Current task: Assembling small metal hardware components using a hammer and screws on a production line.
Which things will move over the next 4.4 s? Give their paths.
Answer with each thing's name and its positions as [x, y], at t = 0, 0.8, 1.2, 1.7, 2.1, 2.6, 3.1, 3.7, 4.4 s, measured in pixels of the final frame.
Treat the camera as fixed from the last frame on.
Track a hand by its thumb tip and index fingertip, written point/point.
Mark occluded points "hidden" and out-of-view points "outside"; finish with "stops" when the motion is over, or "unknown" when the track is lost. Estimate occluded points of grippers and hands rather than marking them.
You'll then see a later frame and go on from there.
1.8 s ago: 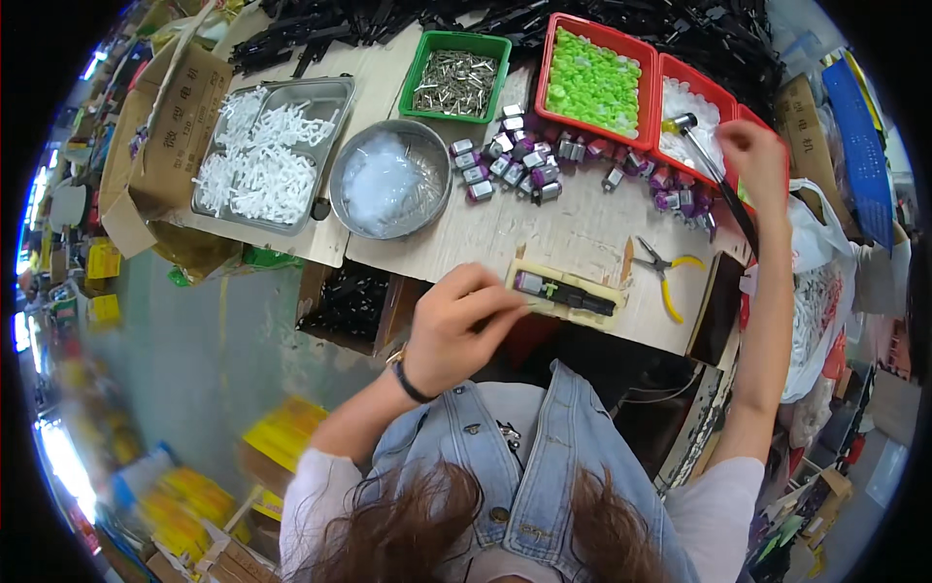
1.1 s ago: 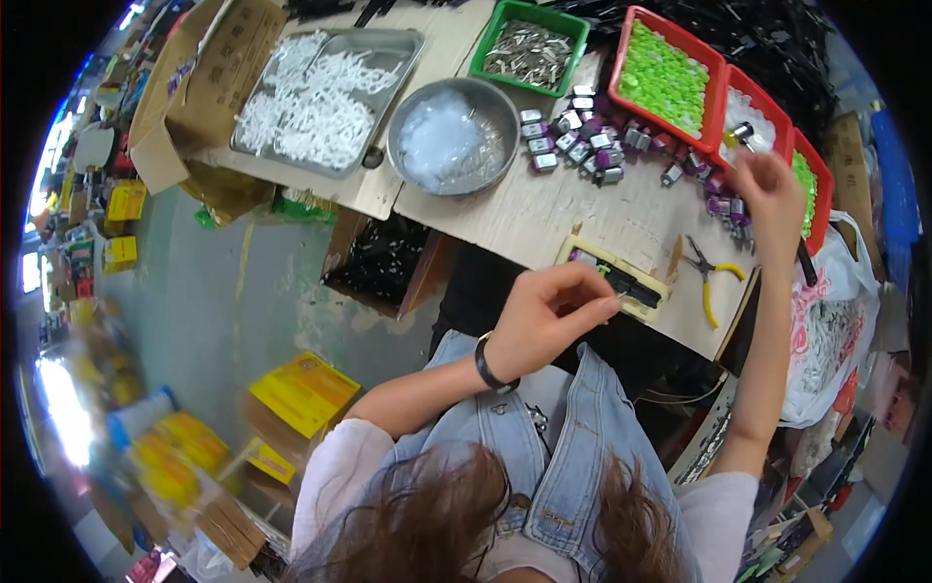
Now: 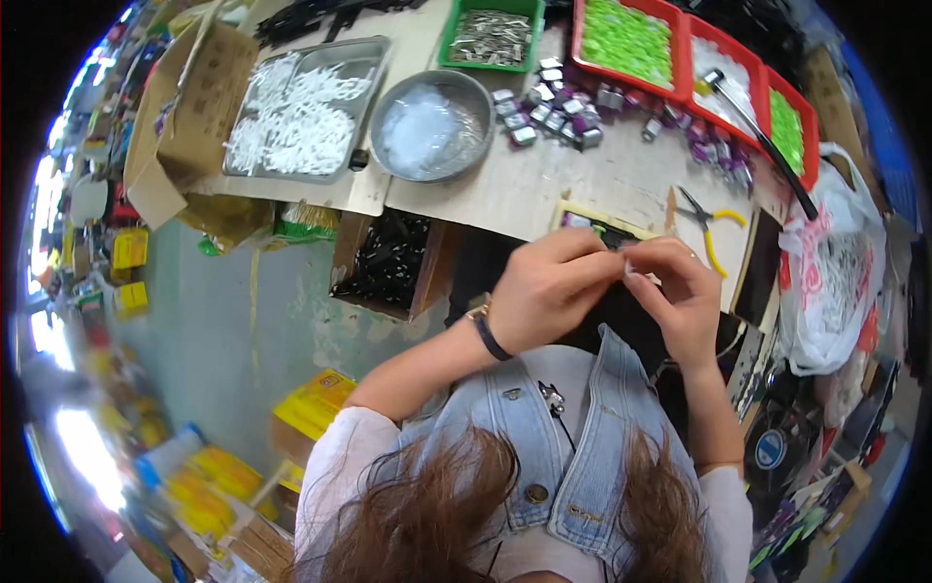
small white gear: [629, 270] [611, 247] hidden hidden hidden hidden hidden hidden hidden
small green gear: hidden hidden hidden hidden hidden [715, 207] [663, 253] [624, 274] hidden
left hand: [607, 282]/[615, 269] [597, 277]/[599, 263] [591, 276]/[600, 263] [592, 269]/[596, 261] [571, 266]/[584, 253] [656, 274]/[654, 264] [652, 275]/[645, 257] [623, 291]/[628, 250] [586, 291]/[614, 236]
right hand: [627, 282]/[632, 264] [624, 249]/[624, 240] [617, 253]/[623, 235] [812, 152]/[811, 149] [794, 149]/[794, 152] [734, 203]/[737, 190] [664, 270]/[673, 256] [632, 283]/[637, 273] [635, 255]/[635, 234]

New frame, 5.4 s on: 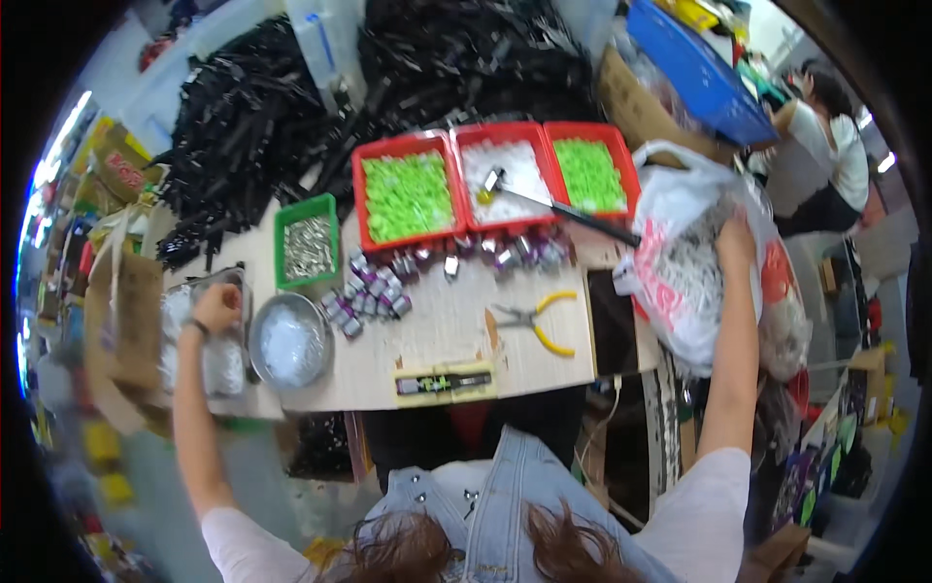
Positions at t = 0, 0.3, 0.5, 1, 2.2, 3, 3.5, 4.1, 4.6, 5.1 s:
white plastic sleeve: hidden hidden hidden [421, 354] [466, 392] [397, 369] [452, 375] [464, 378] [462, 379] [458, 384]
white plastic connecting rod: hidden hidden [221, 313] hidden [455, 397] [322, 370] [433, 378] [447, 382] hidden hidden
left hand: [236, 313]/[234, 308] [199, 295]/[196, 296] [219, 306]/[217, 302] [318, 345]/[319, 343] [445, 390]/[452, 386] [315, 372]/[312, 364] [415, 379]/[415, 370] [446, 387]/[430, 370] [449, 395]/[454, 380] [457, 398]/[452, 384]
right hand: [730, 219]/[734, 210] [718, 196]/[717, 198] [685, 204]/[671, 193] [456, 345]/[444, 329] [497, 396]/[490, 387] [442, 377]/[432, 359] [485, 388]/[477, 373] [496, 388]/[487, 371] [497, 384]/[492, 370] [469, 91]/[488, 98]

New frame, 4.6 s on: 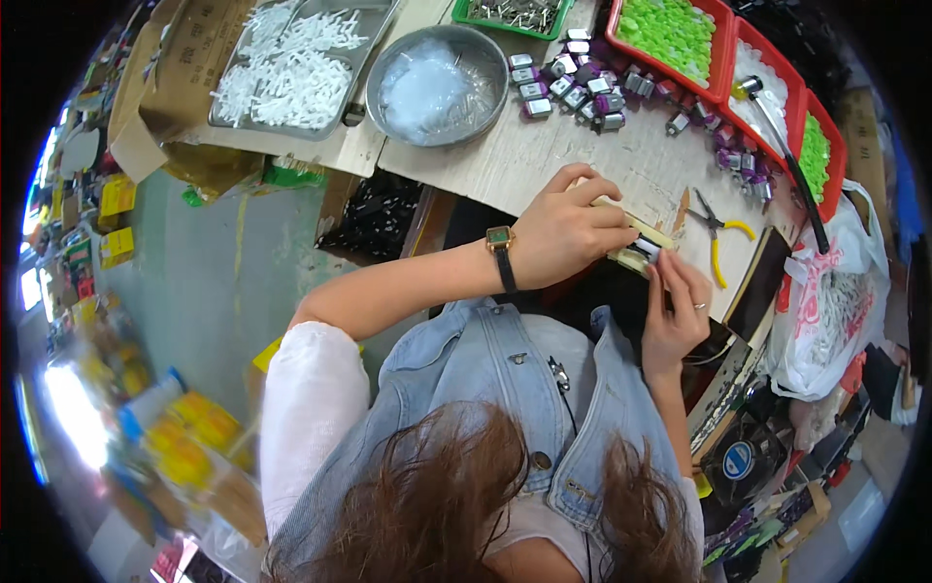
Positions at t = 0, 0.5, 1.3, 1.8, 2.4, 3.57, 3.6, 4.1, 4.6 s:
small hammer with black handle: [792, 160] [792, 160] [792, 160] [792, 160] [792, 160] [786, 160] [782, 155] [698, 321] [672, 325]
black plastic cover: hidden hidden [787, 16] [659, 231] [624, 256] [632, 241] stops
left hand: [611, 251]/[629, 239] [618, 259]/[625, 242] [593, 180]/[612, 147] [625, 217]/[640, 203] [601, 274]/[610, 261] [590, 250]/[614, 202] [596, 254]/[623, 200] [587, 229]/[628, 205] [601, 226]/[634, 206]
right hand: [657, 271]/[667, 256] [746, 2]/[756, 21] [762, 1]/[758, 7] [676, 251]/[684, 238] [645, 293]/[638, 283] [799, 188]/[808, 170] [800, 187]/[807, 169] [699, 321]/[697, 324] [672, 322]/[673, 326]

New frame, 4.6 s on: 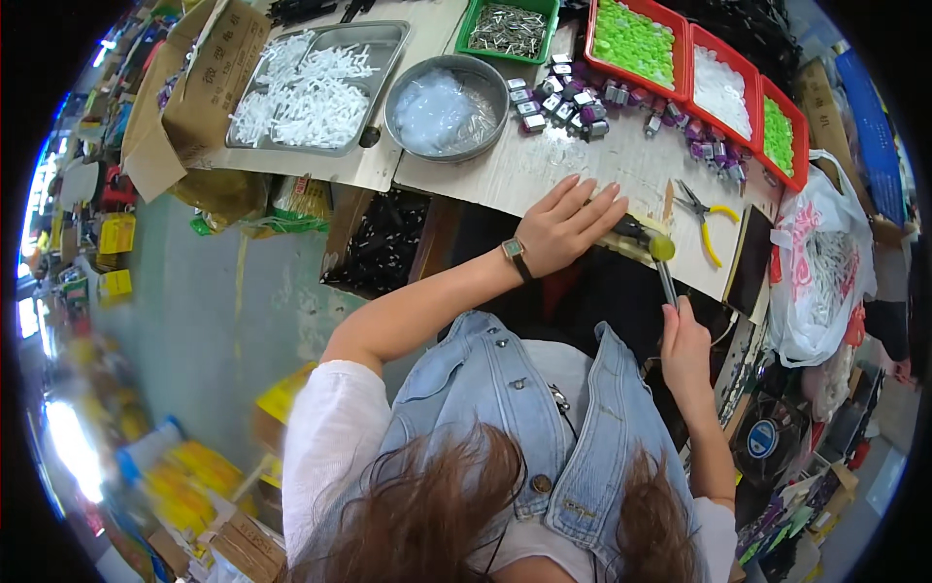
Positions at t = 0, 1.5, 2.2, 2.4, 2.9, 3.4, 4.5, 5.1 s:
small hammer with black handle: [674, 306] [751, 134] stops
yellow-handled pliers: [706, 216] [734, 211] [606, 186] [617, 191] [635, 160] [717, 204] [718, 214] [718, 214]
black plastic housing with motor: [623, 227] [550, 214] [555, 192] [565, 206] [384, 207] hidden hidden hidden
black plastic cover: [625, 226] [550, 215] [555, 192] [565, 206] [384, 207] hidden hidden hidden
black plastic housing: hidden hidden hidden hidden hidden outside [622, 225] [615, 224]
small purple and silver motor: hidden hidden hidden hidden hidden hidden [665, 191] [580, 212]
left hand: [596, 225]/[622, 201] [536, 215]/[556, 220] [573, 190]/[569, 173] [585, 204]/[587, 187] [403, 196]/[397, 174] outside [557, 251]/[579, 213] [345, 32]/[329, 20]
right hand: [674, 303]/[676, 308] [717, 213]/[711, 210] [613, 199]/[618, 184] [618, 207]/[626, 195] [627, 176]/[634, 164] [704, 206]/[714, 183] [674, 199]/[675, 185] [586, 218]/[582, 196]

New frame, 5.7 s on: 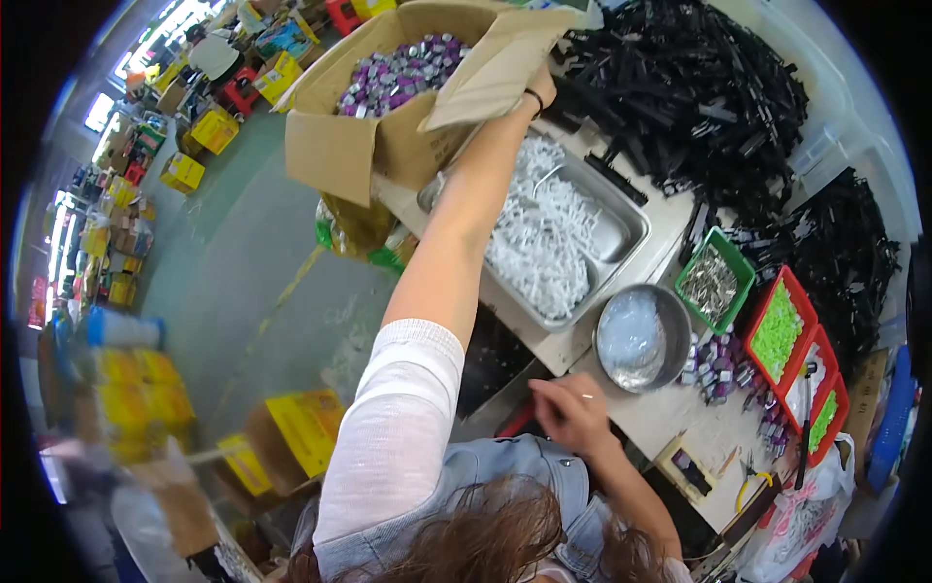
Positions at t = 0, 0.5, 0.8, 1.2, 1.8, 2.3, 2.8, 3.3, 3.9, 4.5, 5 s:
left hand: [542, 74]/[537, 67] [520, 57]/[514, 54] [567, 70]/[560, 78] [609, 113]/[594, 115] [574, 180]/[573, 174] [537, 164]/[536, 158] [535, 164]/[528, 156] [531, 173]/[526, 166] [709, 286]/[708, 281] [707, 264]/[706, 261] [749, 356]/[745, 350]
right hand: [547, 400]/[542, 392] [513, 383]/[511, 371] [522, 386]/[524, 377] [522, 377]/[526, 372] [530, 366]/[533, 362] [620, 484]/[621, 482] [715, 485]/[718, 479] [764, 355]/[768, 345] [778, 347]/[783, 341] [740, 444]/[744, 431] [752, 442]/[754, 430]

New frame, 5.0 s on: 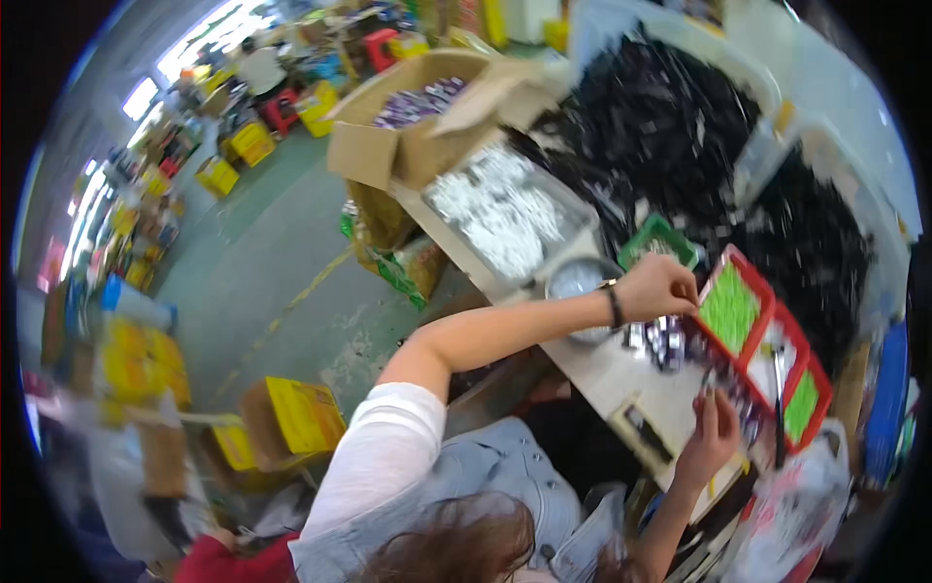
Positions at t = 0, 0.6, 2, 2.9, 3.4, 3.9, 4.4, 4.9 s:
small green gear: hidden [663, 432] [641, 425] [641, 425] [641, 425] [641, 425] hidden hidden
small metal pins: [696, 303] [658, 438] [642, 435] [646, 449] hidden hidden hidden hidden
small white gear: hidden hidden hidden [650, 446] [637, 459] [624, 453] [644, 435] [636, 431]
left hand: [684, 309]/[681, 306] [652, 437]/[651, 435] [629, 433]/[641, 429] [644, 450]/[642, 448] [626, 444]/[625, 444] [610, 428]/[611, 428] [624, 449]/[632, 442] [615, 447]/[626, 441]
right hand: [707, 399]/[708, 389] [665, 437]/[669, 427] [764, 370]/[766, 366] [650, 456]/[658, 447] [637, 474]/[643, 466] [632, 466]/[638, 456] [649, 443]/[653, 436] [736, 434]/[743, 424]

